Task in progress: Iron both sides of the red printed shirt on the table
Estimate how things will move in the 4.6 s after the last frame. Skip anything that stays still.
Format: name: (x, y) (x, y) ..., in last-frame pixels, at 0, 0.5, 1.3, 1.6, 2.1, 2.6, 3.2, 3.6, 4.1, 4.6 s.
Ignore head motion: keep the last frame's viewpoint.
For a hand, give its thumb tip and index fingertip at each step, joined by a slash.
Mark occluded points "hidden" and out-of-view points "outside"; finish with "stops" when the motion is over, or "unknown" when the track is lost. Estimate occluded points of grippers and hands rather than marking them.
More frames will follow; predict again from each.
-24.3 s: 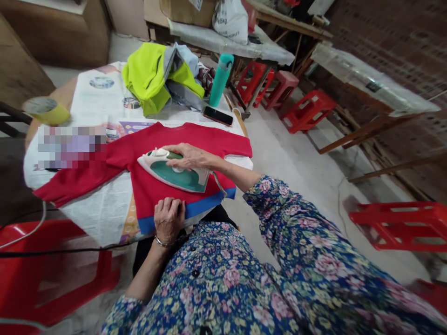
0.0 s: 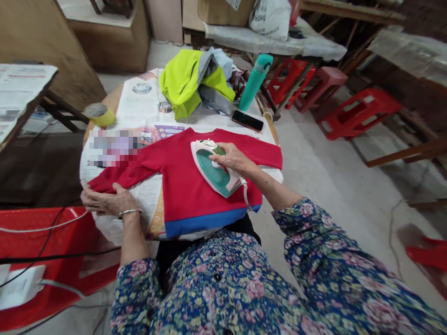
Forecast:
white and teal steam iron: (217, 168) (226, 187) (221, 174) (212, 175) (194, 157) (215, 188) (202, 166) (196, 147) (220, 185) (223, 188)
left hand: (115, 181)/(87, 182) (102, 174)/(97, 177) (212, 213)/(226, 202) (214, 213)/(225, 206) (215, 211)/(223, 208) (214, 214)/(221, 213) (216, 216)/(224, 215) (216, 216)/(222, 215) (189, 198)/(189, 195) (201, 166)/(198, 161)
right hand: (206, 157)/(208, 156) (221, 181)/(213, 173) (218, 179)/(209, 161) (207, 177)/(197, 163) (183, 155)/(179, 148) (211, 194)/(198, 183) (196, 163)/(191, 154) (182, 136)/(187, 136) (216, 182)/(208, 169) (227, 196)/(209, 181)

